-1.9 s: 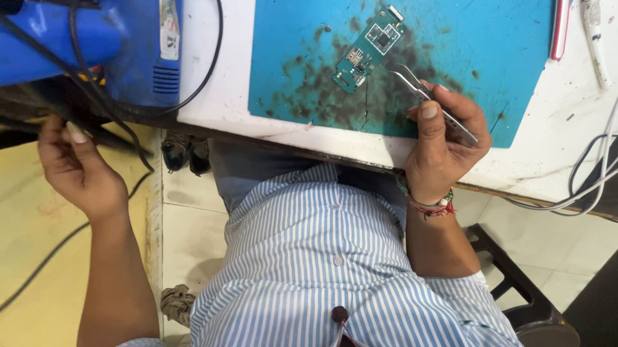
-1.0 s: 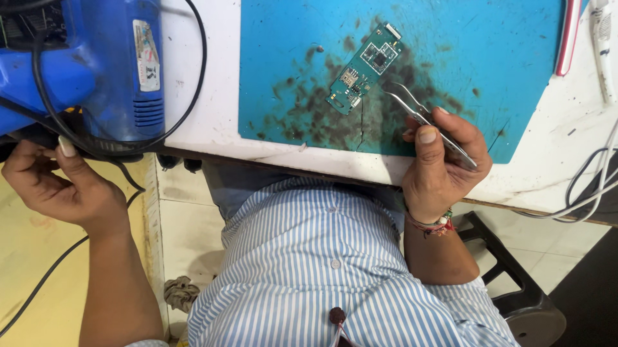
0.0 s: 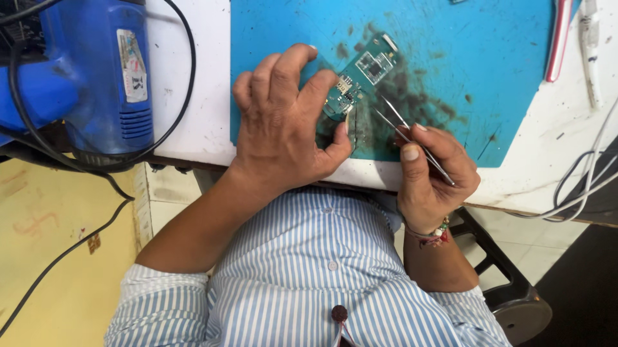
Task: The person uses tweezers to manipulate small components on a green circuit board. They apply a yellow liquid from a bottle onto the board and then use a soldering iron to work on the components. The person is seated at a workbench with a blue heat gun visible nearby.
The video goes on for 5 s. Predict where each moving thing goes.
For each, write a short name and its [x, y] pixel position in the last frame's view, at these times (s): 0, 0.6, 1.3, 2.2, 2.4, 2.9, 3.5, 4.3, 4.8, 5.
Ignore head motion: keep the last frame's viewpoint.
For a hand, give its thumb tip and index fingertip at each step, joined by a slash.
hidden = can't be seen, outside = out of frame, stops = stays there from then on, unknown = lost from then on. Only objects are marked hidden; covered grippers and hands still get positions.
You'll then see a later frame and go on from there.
curved metal tweezers: [416, 142] [400, 139] [399, 139] [398, 140] [399, 139] [397, 138] [399, 137] [403, 136] [417, 138] [407, 151]
left hand: [337, 127]/[326, 81] [335, 131]/[330, 88] [335, 130]/[330, 87] [336, 131]/[329, 88] [336, 131]/[330, 87] [336, 131]/[329, 87] [336, 131]/[330, 87] [335, 130]/[330, 87] [338, 129]/[332, 86] [345, 128]/[356, 100]
right hand: [409, 144]/[419, 128] [390, 142]/[402, 127] [388, 143]/[398, 128] [388, 143]/[400, 128] [390, 141]/[400, 126] [388, 141]/[399, 128] [392, 139]/[403, 124] [398, 138]/[406, 127] [415, 141]/[425, 130] [403, 146]/[409, 139]

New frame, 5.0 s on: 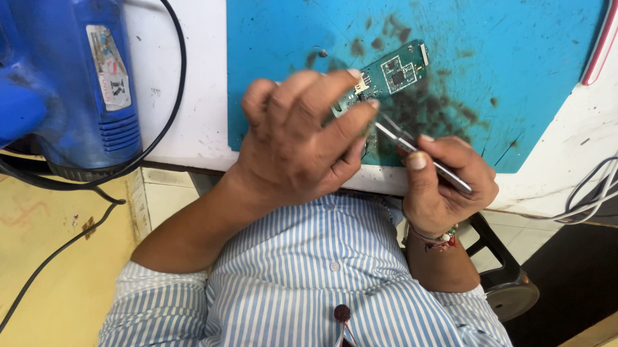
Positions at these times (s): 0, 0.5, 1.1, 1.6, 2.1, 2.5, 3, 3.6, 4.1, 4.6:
green circuit board: [380, 79] [383, 80] [374, 103] [375, 98] [374, 93] [376, 93] [376, 92] [376, 91] [376, 90] [376, 83]
curved metal tweezers: [422, 154] [463, 153] [459, 150] [454, 130] [411, 141] [408, 140] [408, 139] [410, 138] [408, 137] [440, 139]
left hand: [356, 130]/[370, 101] [354, 124]/[341, 74] [337, 130]/[346, 94] [342, 122]/[340, 90] [344, 116]/[340, 87] [346, 116]/[342, 86] [345, 116]/[340, 88] [346, 115]/[340, 86] [346, 114]/[340, 85] [348, 123]/[354, 61]
right hand: [418, 149]/[424, 141] [468, 162]/[477, 152] [460, 156]/[478, 150] [442, 118]/[455, 109] [407, 138]/[417, 131] [402, 137]/[412, 132] [399, 135]/[411, 128] [401, 134]/[411, 129] [401, 134]/[412, 128] [437, 136]/[445, 122]

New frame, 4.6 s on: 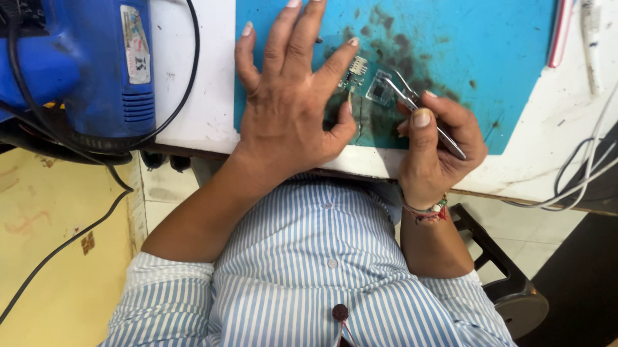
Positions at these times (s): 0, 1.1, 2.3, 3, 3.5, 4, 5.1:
green circuit board: [368, 77] [369, 53] stops
curved metal tweezers: [425, 115] [583, 16] [396, 63] [444, 139] [444, 126] stops
tiny dark electronic component: [319, 40] [319, 40] [337, 30] [397, 106] [398, 96] [392, 93] [391, 93]
left hand: [345, 105]/[348, 50] [310, 92]/[308, 59] [297, 74]/[293, 47] unknown
right hand: [422, 112]/[428, 100] outside [383, 61]/[392, 47] [442, 143]/[447, 129] [440, 127]/[449, 116] [436, 124]/[444, 113] [435, 122]/[444, 114]

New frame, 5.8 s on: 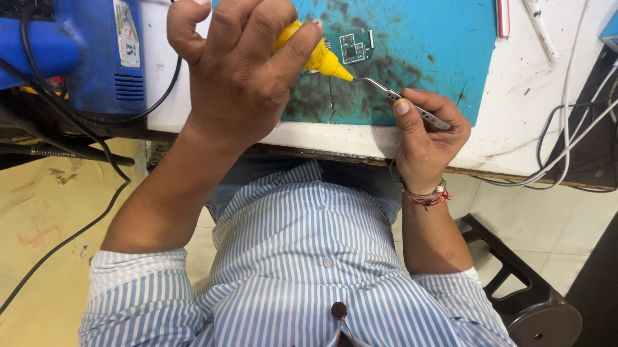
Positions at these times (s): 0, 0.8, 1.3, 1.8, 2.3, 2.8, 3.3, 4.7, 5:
green circuit board: [340, 50] [340, 50] [340, 50] [340, 50] [341, 57] [344, 64] [346, 63] hidden [345, 63]
curved metal tweezers: [407, 103] [406, 106] [407, 104] [403, 103] [373, 86] [361, 91] stops
yellow squeeze bottle: [304, 48] [304, 49] [180, 2] [183, 7] stops
tiny dark electronic component: [354, 79] [355, 83] [356, 79] [352, 78] [332, 58] hidden hidden hidden hidden
left hand: [287, 53]/[302, 37] [278, 47]/[302, 29] outside [198, 11]/outside [302, 88]/[294, 54] [306, 88]/[296, 53] [307, 87]/[297, 51] unknown
right hand: [400, 102]/[408, 94] [402, 105]/[409, 96] [402, 105]/[411, 95] [396, 104]/[405, 93] [365, 87]/[374, 79] [354, 88]/[360, 83] stops

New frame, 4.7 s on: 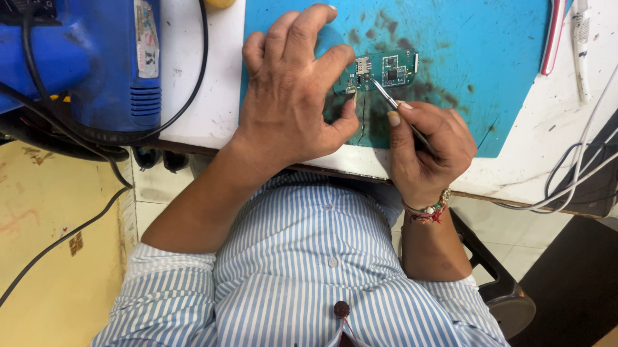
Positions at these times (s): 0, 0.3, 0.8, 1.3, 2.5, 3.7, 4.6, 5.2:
curved metal tweezers: [402, 115] [401, 114] [426, 112] [426, 103] [419, 106] [419, 104] [390, 112] [388, 117]
right hand: [393, 111]/[404, 109] [393, 111]/[402, 109] [417, 112]/[427, 107] [412, 101]/[421, 97] [407, 106]/[416, 101] [404, 103]/[414, 97] [391, 119]/[393, 117] [382, 125]/[385, 122]

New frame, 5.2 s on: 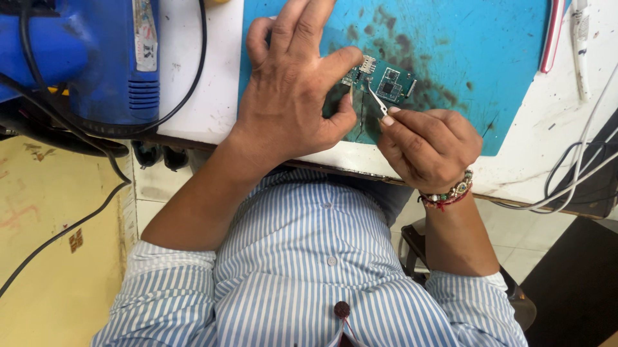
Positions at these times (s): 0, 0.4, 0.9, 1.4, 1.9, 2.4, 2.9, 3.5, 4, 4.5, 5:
curved metal tweezers: [389, 114] [388, 114] [387, 114] [419, 118] [457, 89] [446, 94] [442, 110] [412, 115] [411, 117] [410, 115] [422, 112]
left hand: [341, 99]/[349, 60] [340, 100]/[349, 61] [341, 100]/[352, 60] [345, 103]/[354, 71] [354, 80]/[345, 73] [352, 92]/[338, 92] [343, 73]/[351, 59] [354, 93]/[353, 87] [350, 97]/[353, 87] [351, 96]/[354, 87] [354, 94]/[354, 85]
right hand: [383, 122]/[386, 119] [380, 123]/[383, 119] [381, 123]/[384, 120] [408, 113]/[418, 116] [449, 89]/[463, 87] [432, 81]/[445, 71] [420, 95]/[436, 85] [401, 106]/[404, 92] [398, 107]/[400, 96] [398, 107]/[402, 96] [403, 106]/[414, 91]

